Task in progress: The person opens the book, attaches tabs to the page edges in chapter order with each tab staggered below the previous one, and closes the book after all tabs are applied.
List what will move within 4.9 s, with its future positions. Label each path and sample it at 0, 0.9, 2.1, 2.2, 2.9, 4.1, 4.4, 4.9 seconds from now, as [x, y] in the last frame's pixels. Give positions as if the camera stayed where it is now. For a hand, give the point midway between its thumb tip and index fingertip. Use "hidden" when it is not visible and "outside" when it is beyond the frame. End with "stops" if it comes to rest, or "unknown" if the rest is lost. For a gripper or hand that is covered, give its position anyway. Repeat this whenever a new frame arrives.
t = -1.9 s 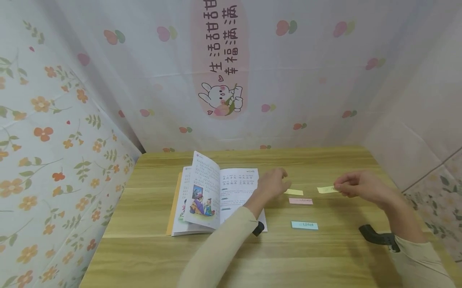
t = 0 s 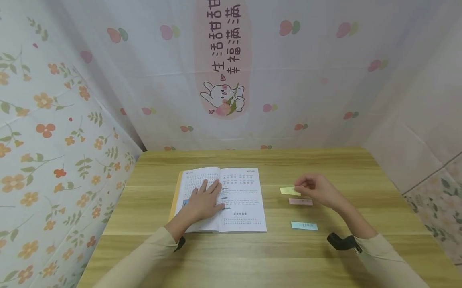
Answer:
single yellow sticky tab: [290, 190] [284, 191] [281, 193] [281, 193] [280, 195] [276, 193] [269, 197] [258, 199]
right hand: [298, 189] [293, 191] [290, 193] [291, 194] [289, 195] [285, 194] [277, 196] [268, 199]

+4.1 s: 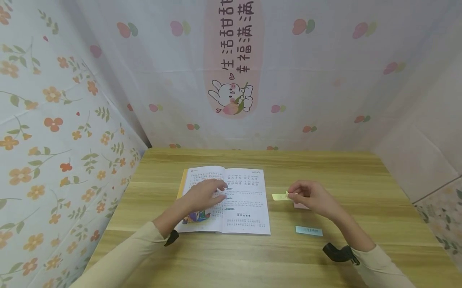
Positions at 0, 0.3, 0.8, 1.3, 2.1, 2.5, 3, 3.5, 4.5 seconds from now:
single yellow sticky tab: [282, 197] [274, 200] [264, 202] [264, 203] [269, 186] [270, 180] [269, 177] [270, 180] [271, 184]
left hand: [229, 194] [247, 197] [257, 203] [258, 204] [262, 186] [260, 178] [259, 176] [262, 180] [263, 181]
right hand: [291, 198] [283, 200] [274, 202] [276, 203] [282, 187] [282, 181] [280, 178] [281, 181] [281, 184]

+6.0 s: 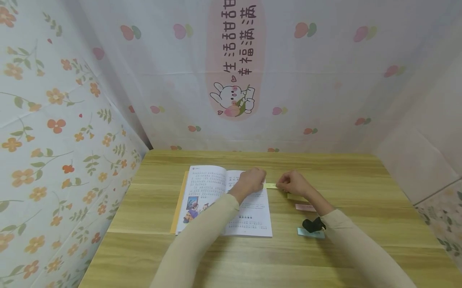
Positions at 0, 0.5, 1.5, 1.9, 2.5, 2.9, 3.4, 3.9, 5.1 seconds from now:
left hand: [264, 184] [264, 185] [258, 212] [259, 226] [243, 225] [241, 225] [241, 223] [247, 222] [256, 224]
right hand: [281, 186] [281, 187] [288, 189] [287, 189] [277, 182] [277, 184] [276, 186] [280, 188] [276, 198]

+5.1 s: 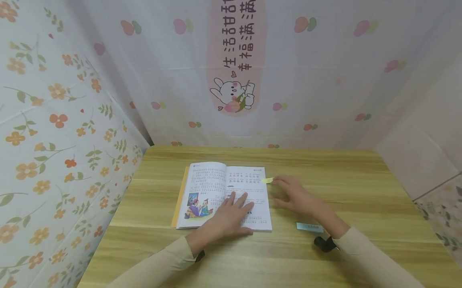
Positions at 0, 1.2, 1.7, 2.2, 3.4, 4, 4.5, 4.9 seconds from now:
single yellow sticky tab: [270, 180] [270, 180] [270, 180] [270, 180] [265, 166] [261, 161] [241, 154] [219, 154]
right hand: [275, 193] [261, 220] [262, 222] [264, 211] [265, 192] [259, 188] [244, 185] [230, 186]

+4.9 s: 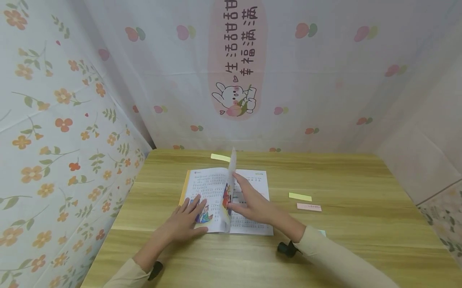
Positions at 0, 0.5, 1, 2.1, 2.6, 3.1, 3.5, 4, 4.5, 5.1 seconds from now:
single yellow sticky tab: [221, 158] [200, 164] [185, 183] stops
left hand: [209, 216] [194, 217] [174, 215] [211, 214] [211, 215] [217, 210] [220, 209] [229, 204] [230, 205] unknown
right hand: [232, 189] [221, 199] [221, 209] [218, 213] unknown

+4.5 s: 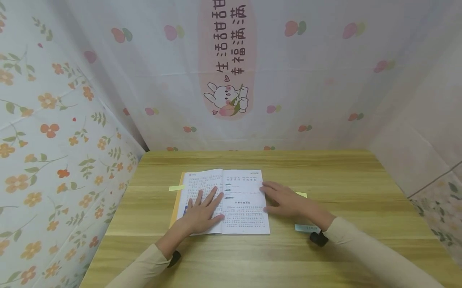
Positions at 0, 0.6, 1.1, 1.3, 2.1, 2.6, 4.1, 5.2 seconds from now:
pink sticky tab pad: [304, 204] [304, 204] [304, 204] [304, 204] [303, 204] [303, 205] [301, 201] [288, 195]
right hand: [265, 198] [290, 184] [304, 188] [306, 192] [310, 207] [310, 208] [308, 204] [296, 198]

